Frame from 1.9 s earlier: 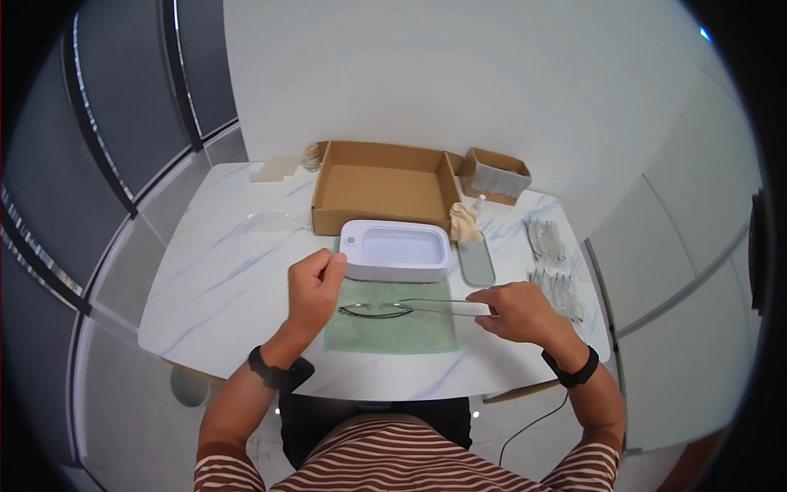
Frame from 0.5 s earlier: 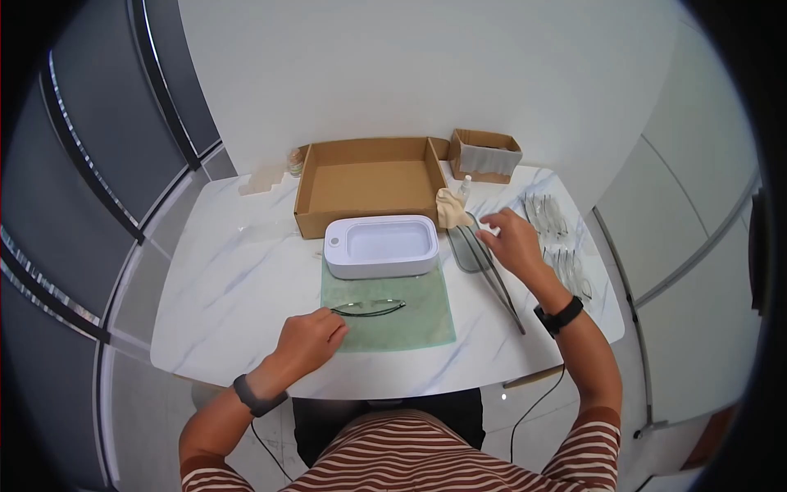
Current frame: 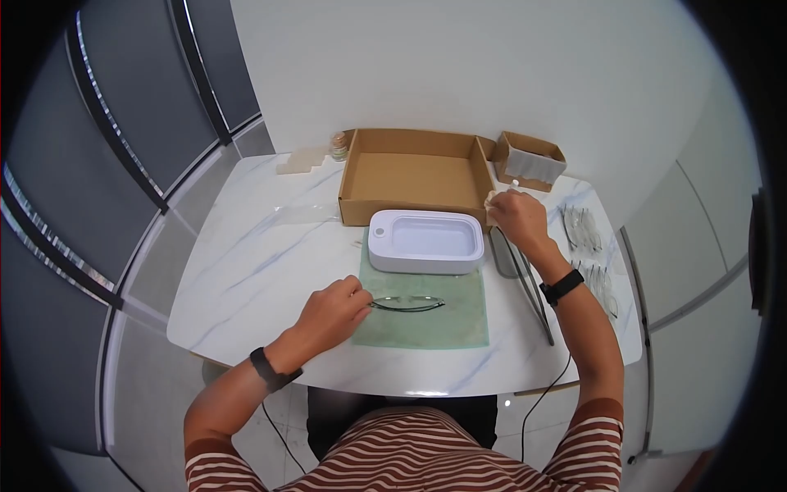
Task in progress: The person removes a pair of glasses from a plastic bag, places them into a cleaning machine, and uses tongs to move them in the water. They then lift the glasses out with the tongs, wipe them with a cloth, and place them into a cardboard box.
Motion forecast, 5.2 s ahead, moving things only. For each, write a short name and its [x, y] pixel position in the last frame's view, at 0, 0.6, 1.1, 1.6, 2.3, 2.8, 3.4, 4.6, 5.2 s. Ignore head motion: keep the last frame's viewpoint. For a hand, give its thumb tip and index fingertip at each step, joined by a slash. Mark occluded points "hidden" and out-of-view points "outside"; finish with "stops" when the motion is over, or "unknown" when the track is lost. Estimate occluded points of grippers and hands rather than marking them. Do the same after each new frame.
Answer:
rimless glasses with black arms: [407, 304] [412, 301] [408, 308] [404, 315] [429, 300] [428, 305] [409, 290] [415, 305] [421, 288]
beige wiping cloth: [492, 205] [478, 272] [412, 306] [420, 311] [441, 301] [459, 291] [414, 312] [421, 276] [451, 318]
left hand: [367, 310]/[365, 302] [380, 298]/[378, 295] [397, 295]/[393, 299] [404, 303]/[400, 312] [429, 304]/[421, 295] [423, 310]/[414, 313] [418, 293]/[414, 301] [414, 288]/[419, 298] [415, 295]/[407, 296]
right hand: [495, 209]/[496, 205] [486, 266]/[489, 263] [424, 317]/[421, 308] [437, 316]/[425, 305] [456, 303]/[453, 294] [474, 298]/[471, 292] [430, 327]/[416, 315] [438, 291]/[429, 277] [468, 323]/[455, 313]

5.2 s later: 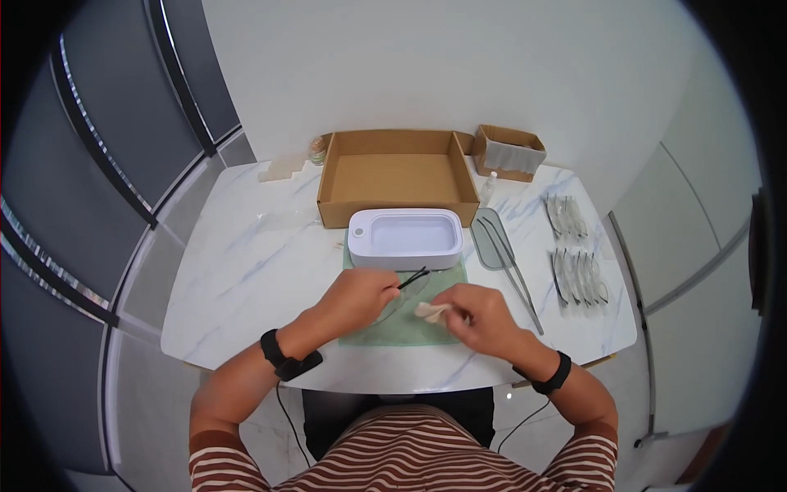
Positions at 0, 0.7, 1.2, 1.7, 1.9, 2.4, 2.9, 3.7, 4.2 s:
rimless glasses with black arms: [402, 285] [403, 309] [408, 299] [405, 313] [405, 307] [415, 291] [430, 281] [418, 275] [433, 276]
beige wiping cloth: [432, 312] hidden hidden hidden hidden hidden [459, 307] [461, 296] [420, 312]
left hand: [396, 292]/[388, 294] [406, 302]/[396, 304] [402, 300]/[396, 310] [384, 315]/[386, 311] [381, 321]/[381, 315] [379, 312]/[375, 308] [390, 304]/[400, 295] [386, 299]/[394, 291] [407, 296]/[416, 290]
right hand: [449, 316]/[435, 307] [432, 316]/[440, 307] [426, 312]/[431, 310] [431, 313]/[432, 309] [428, 307]/[427, 302] [448, 282]/[446, 286] [464, 270]/[455, 277] [469, 302]/[464, 289] [436, 319]/[426, 305]

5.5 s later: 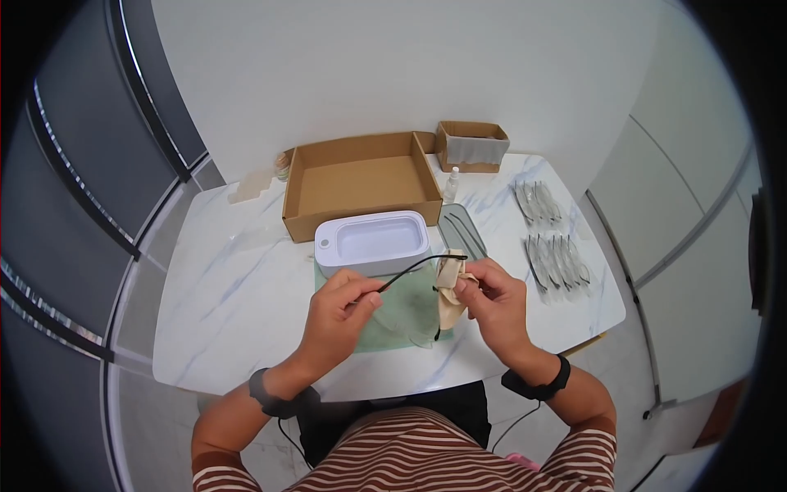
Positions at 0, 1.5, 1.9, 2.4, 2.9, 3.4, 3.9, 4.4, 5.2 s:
rimless glasses with black arms: [411, 299] [432, 279] [414, 298] [410, 290] [387, 282] [386, 313] [383, 309] stops
beige wiping cloth: [451, 290] [411, 309] [464, 256] [475, 285] [451, 287] [395, 296] [387, 304] [394, 305] [405, 306]
left hand: [372, 296]/[381, 288] [400, 300]/[403, 292] [383, 304]/[384, 297] [378, 305]/[379, 297] [365, 309]/[364, 303] [368, 335]/[367, 330] [365, 333]/[364, 327] [363, 330]/[361, 323] [360, 323]/[358, 318]
right hand: [459, 281]/[457, 269] [415, 296]/[404, 295] [476, 249]/[458, 235] [485, 287]/[481, 271] [459, 282]/[452, 274] [412, 305]/[399, 297] [406, 311]/[393, 304] [385, 339]/[376, 331] [423, 312]/[407, 300]

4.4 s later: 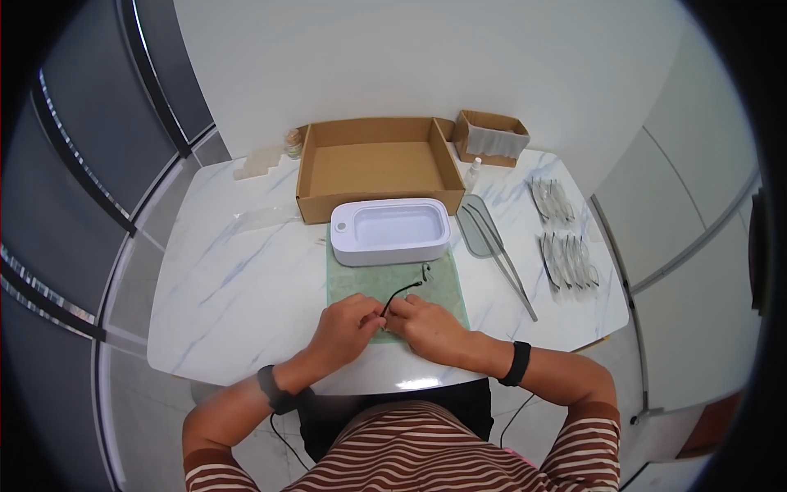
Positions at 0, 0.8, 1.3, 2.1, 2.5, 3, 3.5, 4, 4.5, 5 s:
rimless glasses with black arms: [398, 294] [402, 296] [402, 291] [417, 297] [418, 294] [400, 297] [417, 289] [411, 254] [401, 254] [400, 277]
beige wiping cloth: [412, 295] [424, 298] [417, 291] [463, 300] [439, 313] [451, 288] [464, 258] [400, 277] [391, 287] [415, 244]
left hand: [380, 321]/[378, 314] [377, 313]/[375, 308] [380, 312]/[380, 307] [377, 306]/[383, 301] [384, 303]/[387, 299] [394, 301]/[392, 288] [412, 301]/[409, 309] [406, 282]/[413, 286] [394, 269]/[403, 272] [400, 287]/[406, 292]
right hand: [401, 331]/[392, 322] [442, 305]/[427, 292] [434, 298]/[421, 286] [477, 305]/[465, 283] [452, 315]/[440, 273] [434, 318]/[420, 283] [485, 266]/[477, 244] [426, 304]/[408, 287] [421, 310]/[399, 298] [442, 249]/[427, 231]

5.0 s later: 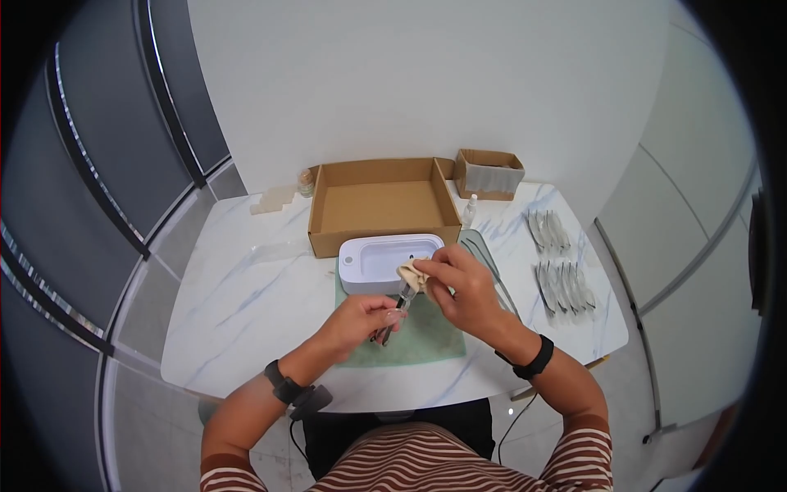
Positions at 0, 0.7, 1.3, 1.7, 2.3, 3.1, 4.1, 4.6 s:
rimless glasses with black arms: [400, 304] [385, 278] [400, 275] [376, 273] [391, 258] [398, 174] [430, 199] [430, 198]
beige wiping cloth: [413, 276] [409, 300] [413, 306] [421, 337] [427, 337] stops
left hand: [399, 313]/[405, 317] [391, 286]/[399, 291] [399, 293]/[394, 299] [372, 285]/[366, 291] [393, 274]/[394, 279] [389, 184]/[387, 191] [424, 195]/[420, 196] [420, 202]/[418, 204]
right hand: [435, 278]/[421, 262] [417, 297]/[408, 286] [426, 308]/[413, 298] [427, 330]/[419, 321] [400, 310]/[408, 305] [453, 192]/[451, 193] [451, 207]/[451, 208] [443, 222]/[445, 226]

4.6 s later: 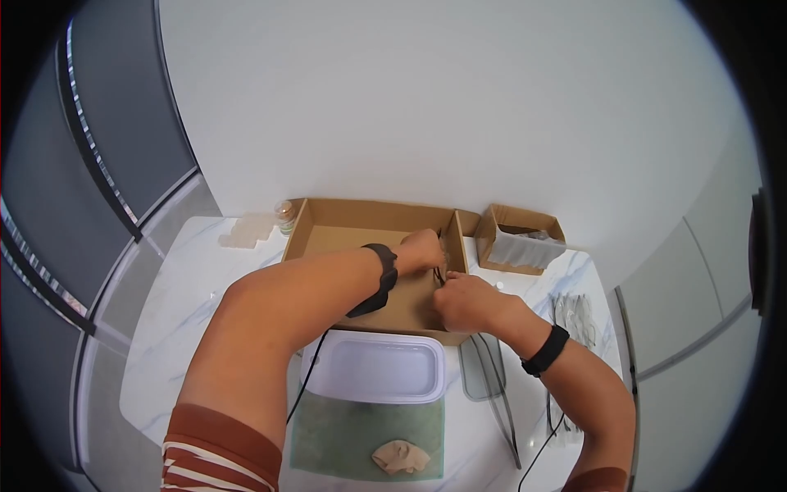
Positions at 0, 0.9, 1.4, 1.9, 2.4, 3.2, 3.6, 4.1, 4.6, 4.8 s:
white ultrasonic cleaning machine: [373, 367] [373, 367] [373, 367] [373, 367] [373, 367] [373, 367] [373, 367] [373, 367] [370, 383] [370, 385]
left hand: [428, 258]/[425, 259] [279, 398]/[278, 391] [278, 386]/[266, 405] [434, 440]/[400, 444] [297, 477]/[292, 470] [285, 463]/[286, 462] [284, 466]/[284, 466] [282, 469]/[281, 471] stops
right hand: [451, 314]/[452, 318] [458, 440]/[452, 432] [456, 456]/[454, 449] [503, 457]/[509, 453] outside/[439, 486] [439, 480]/[439, 477] [438, 481]/[441, 480] [436, 485]/[439, 481] outside/[436, 489] outside/[433, 490]

